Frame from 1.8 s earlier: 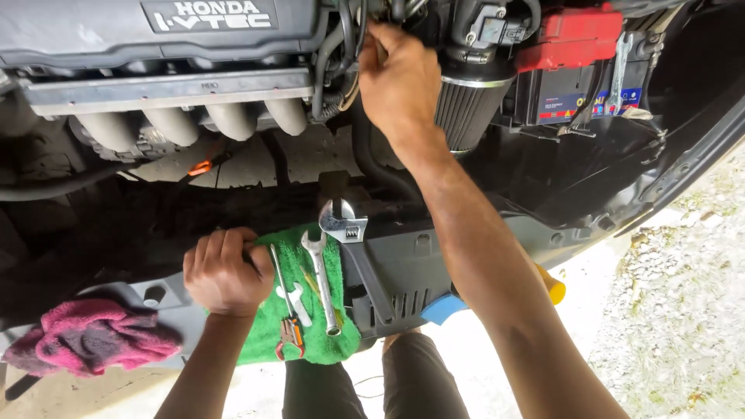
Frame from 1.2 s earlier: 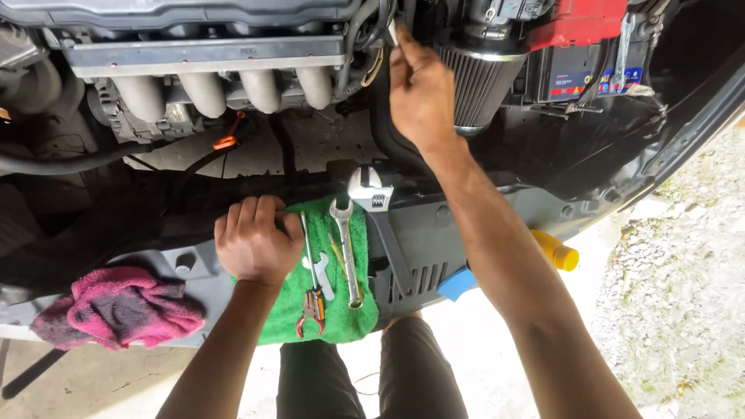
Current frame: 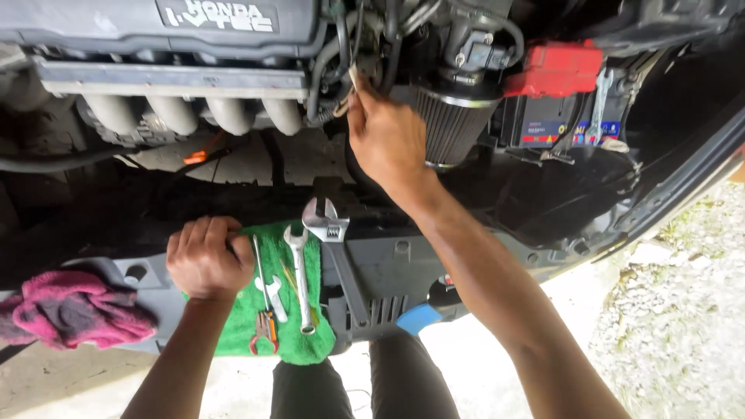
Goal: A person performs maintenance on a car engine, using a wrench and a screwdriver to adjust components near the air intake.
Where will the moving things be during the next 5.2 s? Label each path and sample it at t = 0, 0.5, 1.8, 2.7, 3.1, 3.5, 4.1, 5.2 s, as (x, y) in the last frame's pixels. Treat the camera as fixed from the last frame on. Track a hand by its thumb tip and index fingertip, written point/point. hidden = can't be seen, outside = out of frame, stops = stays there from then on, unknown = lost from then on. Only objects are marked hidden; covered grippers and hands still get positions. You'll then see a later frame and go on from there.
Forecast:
cream-colored toothbrush: (356, 84) (376, 48) (358, 70) (358, 72) (357, 64) (352, 65) (364, 73) (382, 93)
right hand: (353, 85)/(352, 85) (371, 66)/(370, 58) (361, 101)/(361, 63) (357, 97)/(358, 80) (355, 77)/(357, 54) (347, 105)/(349, 77) (363, 105)/(364, 80) (384, 128)/(381, 106)

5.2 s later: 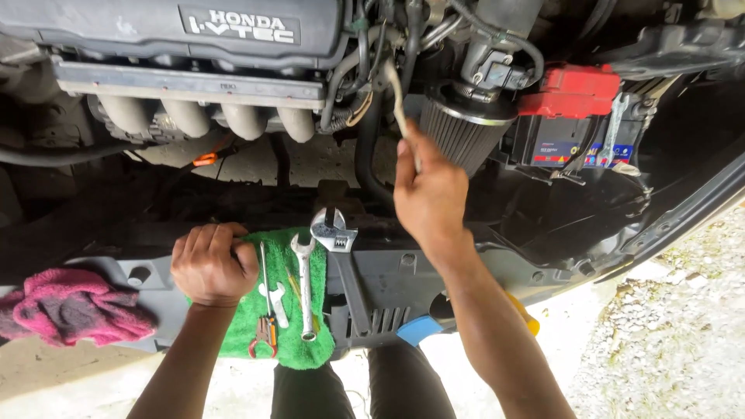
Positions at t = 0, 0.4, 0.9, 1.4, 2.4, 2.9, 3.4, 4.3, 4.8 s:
cream-colored toothbrush: (400, 114) (396, 82) (392, 98) (395, 100) (398, 174) (402, 176) (412, 152) (390, 81) (383, 92)
right hand: (400, 149)/(398, 127) (385, 114)/(383, 97) (386, 127)/(387, 105) (399, 107)/(398, 90) (405, 218)/(408, 198) (405, 219)/(409, 197) (423, 193)/(426, 172) (389, 103)/(392, 87) (380, 115)/(386, 97)

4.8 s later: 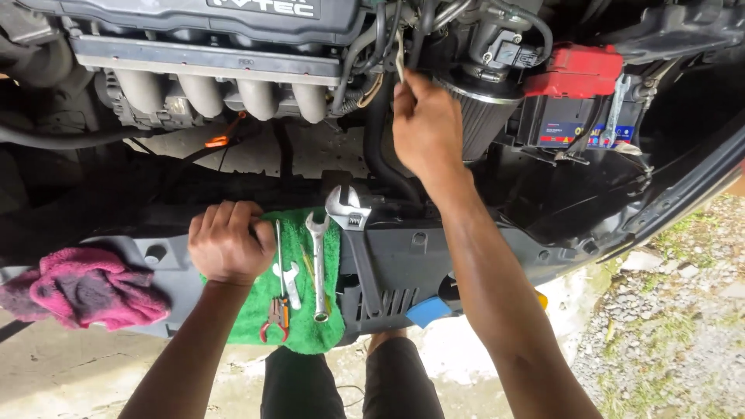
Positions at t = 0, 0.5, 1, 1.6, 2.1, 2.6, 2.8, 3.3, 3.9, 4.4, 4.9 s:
cream-colored toothbrush: (400, 66) (393, 74) (406, 49) (398, 58) (399, 59) (378, 95) (386, 101) (388, 93) (412, 69) (407, 78) (407, 80)
right hand: (399, 88)/(402, 72) (393, 91)/(396, 74) (401, 61)/(398, 54) (400, 71)/(390, 63) (395, 83)/(393, 74) (378, 124)/(380, 103) (384, 135)/(384, 111) (388, 132)/(390, 107) (406, 103)/(409, 83) (410, 112)/(408, 93) (398, 99)/(398, 82)

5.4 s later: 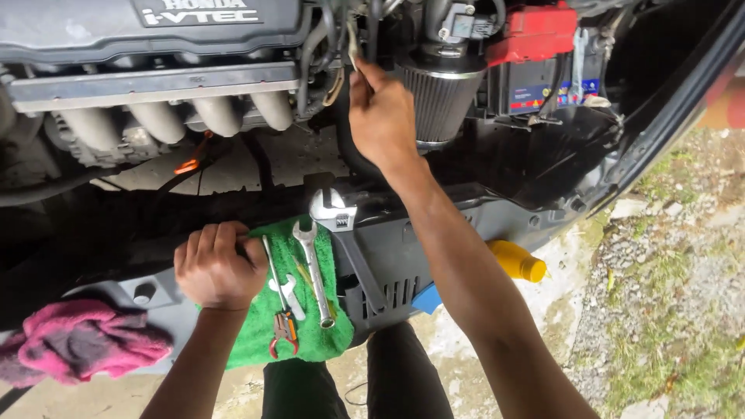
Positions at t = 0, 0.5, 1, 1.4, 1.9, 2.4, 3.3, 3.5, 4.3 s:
cream-colored toothbrush: (354, 56) (364, 63) (369, 63) (369, 52) (372, 63) (369, 53) (355, 62) (358, 63) (359, 72)
right hand: (358, 83)/(354, 63) (369, 93)/(364, 71) (371, 90)/(366, 69) (374, 85)/(364, 63) (383, 73)/(367, 61) (380, 72)/(367, 57) (352, 96)/(357, 70) (353, 95)/(359, 70) (351, 102)/(361, 81)

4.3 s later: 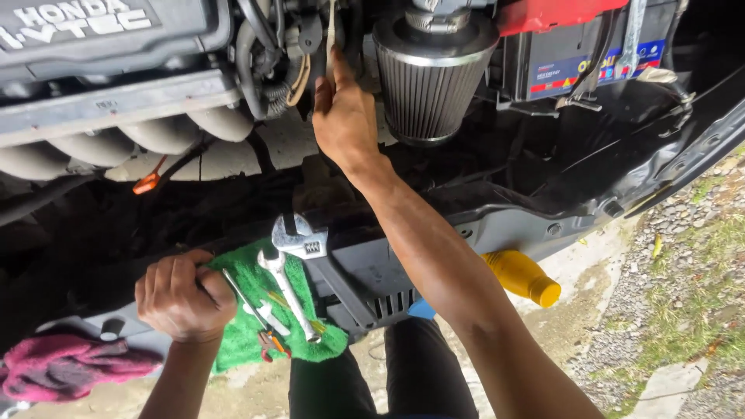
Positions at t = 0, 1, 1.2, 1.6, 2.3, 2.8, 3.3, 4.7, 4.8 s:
cream-colored toothbrush: (331, 40) (327, 30) (328, 39) (326, 42) (327, 39) (326, 31) (327, 32) (329, 19) (326, 15)
right hand: (323, 81)/(337, 49) (328, 62)/(335, 28) (328, 74)/(336, 39) (324, 80)/(339, 33) (320, 86)/(330, 50) (318, 66)/(326, 34) (323, 75)/(330, 38) (324, 80)/(336, 28) (323, 74)/(334, 29)

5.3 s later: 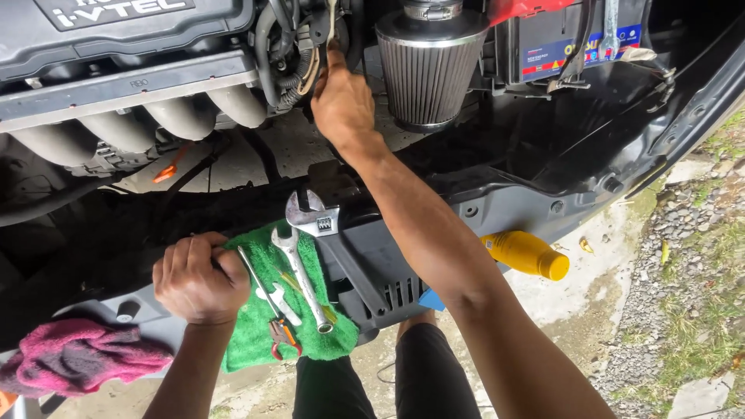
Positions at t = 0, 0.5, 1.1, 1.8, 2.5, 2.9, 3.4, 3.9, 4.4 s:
cream-colored toothbrush: (332, 33) (327, 17) (333, 29) (337, 24) (336, 36) (333, 21) (327, 38) (323, 53) (331, 28)
right hand: (325, 88)/(335, 49) (320, 84)/(319, 70) (330, 84)/(333, 57) (338, 59)/(344, 34) (337, 62)/(341, 40) (336, 62)/(337, 37) (329, 66)/(330, 52) (332, 75)/(330, 50) (333, 59)/(332, 36)

